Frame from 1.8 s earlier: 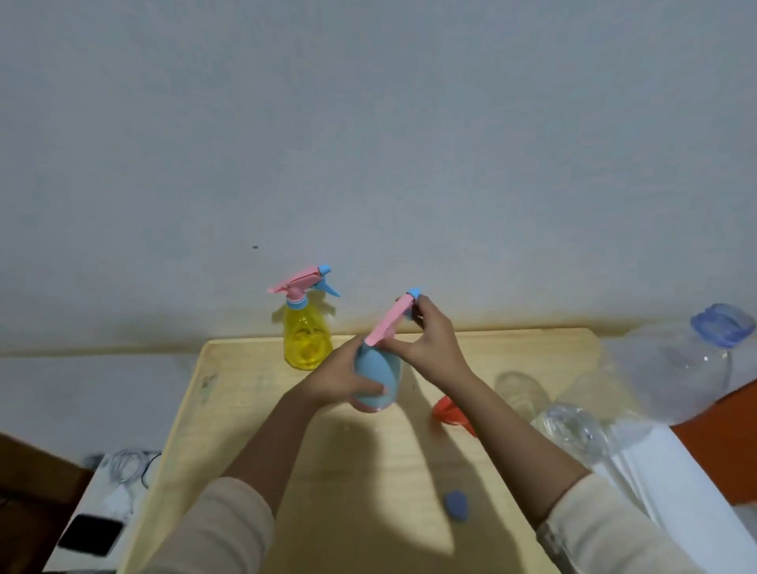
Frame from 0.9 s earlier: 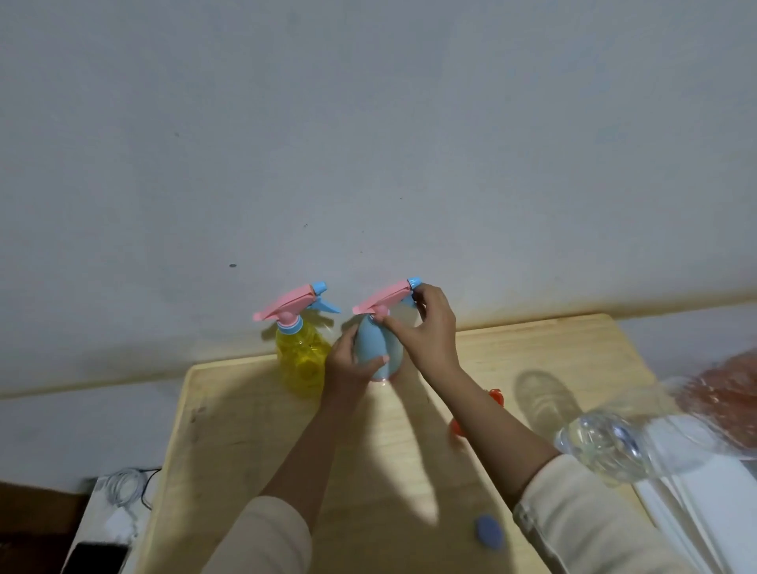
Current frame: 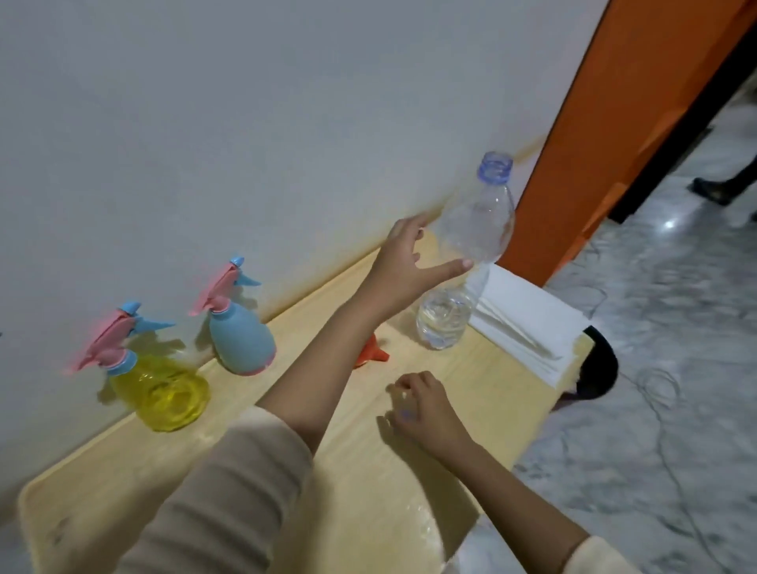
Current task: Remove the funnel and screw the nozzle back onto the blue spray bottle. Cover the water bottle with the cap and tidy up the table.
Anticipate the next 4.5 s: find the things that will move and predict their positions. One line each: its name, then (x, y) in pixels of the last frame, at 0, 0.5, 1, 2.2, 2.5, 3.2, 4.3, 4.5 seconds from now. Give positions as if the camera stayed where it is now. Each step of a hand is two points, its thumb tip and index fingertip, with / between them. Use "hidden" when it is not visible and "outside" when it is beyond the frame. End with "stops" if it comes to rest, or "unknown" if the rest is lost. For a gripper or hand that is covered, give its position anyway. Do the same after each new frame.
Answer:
blue bottle cap: (408, 411) (450, 372) (516, 156) (507, 160) (508, 161) (515, 163) (489, 162) (467, 156)
clear plastic water bottle: (468, 251) (471, 253) (478, 262) (478, 258) (478, 258) (482, 259) (468, 251) (456, 246)
left hand: (464, 259)/(430, 214) (489, 248)/(441, 202) (505, 244)/(446, 197) (498, 246)/(449, 201) (499, 246)/(450, 203) (505, 249)/(454, 206) (361, 354)/(378, 325) (358, 345)/(363, 327)
right hand: (387, 407)/(393, 381) (439, 376)/(441, 358) (507, 155)/(503, 132) (489, 155)/(488, 151) (494, 152)/(492, 153) (491, 163)/(494, 158) (442, 269)/(491, 221) (432, 264)/(477, 217)

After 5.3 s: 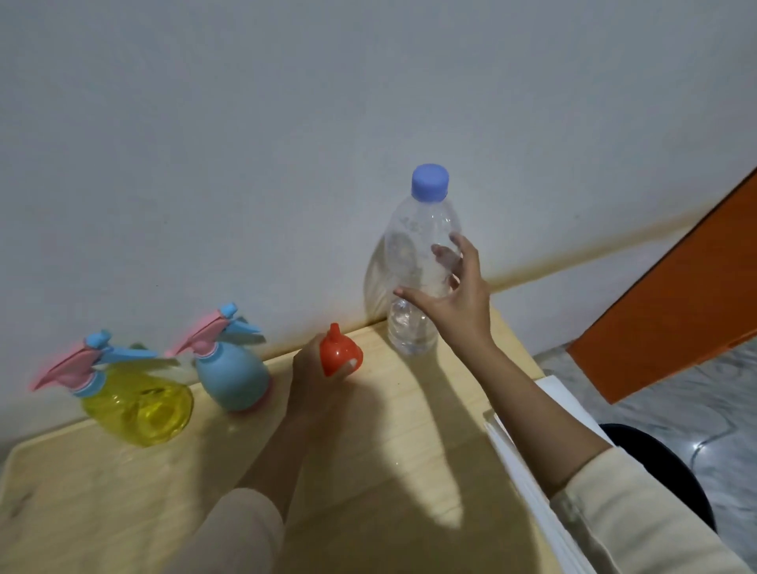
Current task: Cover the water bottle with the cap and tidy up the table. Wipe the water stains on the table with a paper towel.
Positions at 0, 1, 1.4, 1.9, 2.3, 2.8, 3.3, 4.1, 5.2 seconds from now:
white paper towel: hidden (591, 476) (591, 476) (609, 482) (626, 472) (651, 414) (460, 384) (362, 532) (363, 404)
left hand: (361, 358)/(340, 333) (439, 381)/(425, 359) (565, 465)/(572, 458) (562, 477)/(565, 470) (569, 444)/(569, 443) (601, 360)/(603, 361) (427, 397)/(433, 390) (301, 534)/(294, 499) (264, 506)/(232, 479)
right hand: (394, 292)/(448, 238) (534, 353)/(535, 341) (572, 506)/(584, 496) (599, 504)/(591, 503) (647, 493)/(638, 497) (718, 401)/(704, 408) (520, 399)/(514, 398) (398, 534)/(431, 483) (338, 403)/(368, 345)

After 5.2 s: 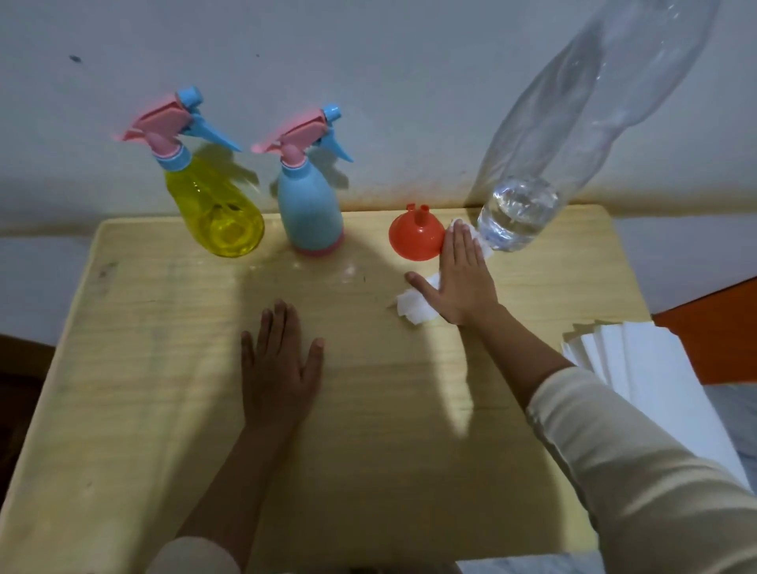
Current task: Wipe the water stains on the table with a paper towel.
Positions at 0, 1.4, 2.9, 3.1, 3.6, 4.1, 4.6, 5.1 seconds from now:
white paper towel: (438, 282) (350, 269) (174, 253) (159, 256) (105, 322) (133, 387) (433, 334) (359, 425)
left hand: (317, 342)/(289, 311) (290, 368)/(280, 327) (74, 392)/(51, 348) (69, 402)/(38, 363) (75, 464)/(40, 428) (91, 503)/(44, 467) (147, 471)/(87, 442) (115, 504)/(98, 439)
right hand: (410, 273)/(454, 227) (330, 266)/(368, 228) (132, 280)/(146, 243) (123, 293)/(130, 253) (74, 380)/(80, 332) (110, 464)/(104, 401) (381, 359)/(402, 311) (293, 417)/(339, 386)

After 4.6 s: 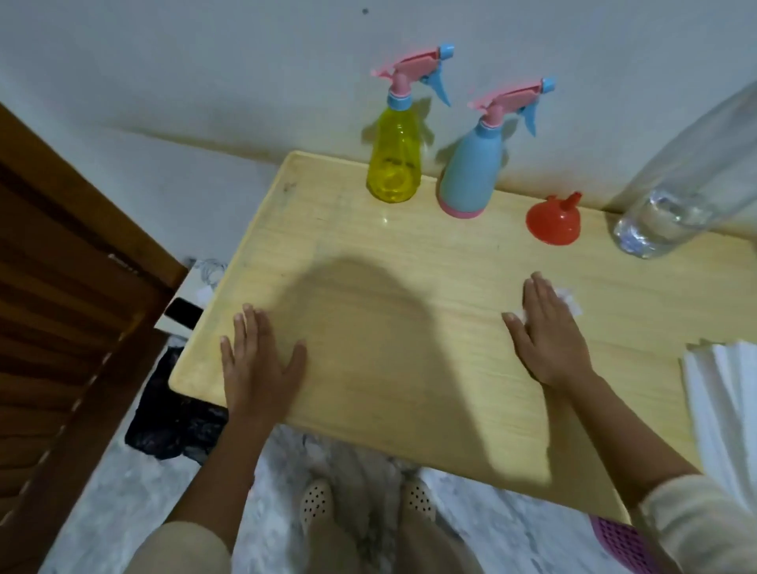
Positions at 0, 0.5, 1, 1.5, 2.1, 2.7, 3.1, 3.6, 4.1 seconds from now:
white paper towel: (561, 304) (477, 362) (427, 391) (625, 494) (462, 418) (453, 434) (507, 521) outside outside
left hand: (301, 341)/(256, 308) (278, 355)/(262, 309) (282, 375)/(246, 340) (415, 443)/(405, 390) (358, 438)/(345, 370) (363, 431)/(344, 378) (435, 494)/(424, 455) outside outside
right hand: (508, 313)/(530, 281) (419, 339)/(463, 326) (384, 422)/(394, 389) (569, 480)/(597, 450) (431, 429)/(475, 385) (445, 446)/(458, 411) (527, 537)/(521, 528) outside outside

